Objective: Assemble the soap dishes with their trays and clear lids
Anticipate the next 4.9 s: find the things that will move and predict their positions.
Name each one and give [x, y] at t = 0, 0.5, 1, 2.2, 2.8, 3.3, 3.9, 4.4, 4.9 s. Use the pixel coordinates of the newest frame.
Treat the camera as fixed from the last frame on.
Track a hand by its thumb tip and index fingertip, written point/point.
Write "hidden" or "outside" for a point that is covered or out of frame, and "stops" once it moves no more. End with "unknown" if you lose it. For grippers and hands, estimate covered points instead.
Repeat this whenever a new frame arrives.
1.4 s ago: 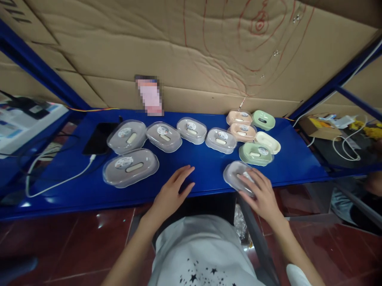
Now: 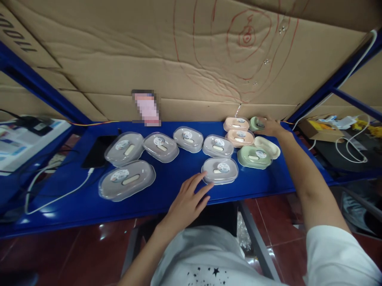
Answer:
green slotted soap tray: [258, 125] hidden hidden [185, 174] [181, 177] [187, 180] [184, 179] [185, 178] [188, 180]
cream soap dish base: [267, 147] [267, 147] [267, 147] [278, 151] [185, 196] hidden hidden hidden hidden
clear lid with sticker: hidden hidden [257, 133] [257, 133] [257, 133] [257, 133] [257, 133] [260, 131] [283, 132]
left hand: [206, 195]/[213, 184] [204, 194]/[210, 183] [205, 193]/[210, 183] [179, 196]/[182, 189] [167, 201]/[170, 193] [182, 196]/[181, 190] [180, 195]/[178, 190] [180, 194]/[179, 188] [179, 195]/[179, 184]

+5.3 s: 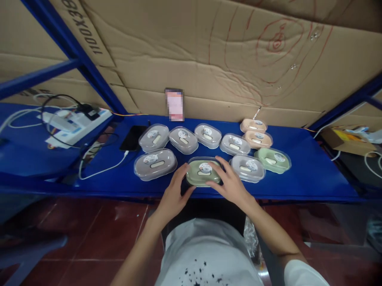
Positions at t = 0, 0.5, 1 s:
left hand: [192, 186]/[188, 167] [193, 185]/[191, 170] [160, 183]/[154, 168]
right hand: [208, 182]/[209, 163] [208, 184]/[206, 164] [256, 182]/[258, 167]

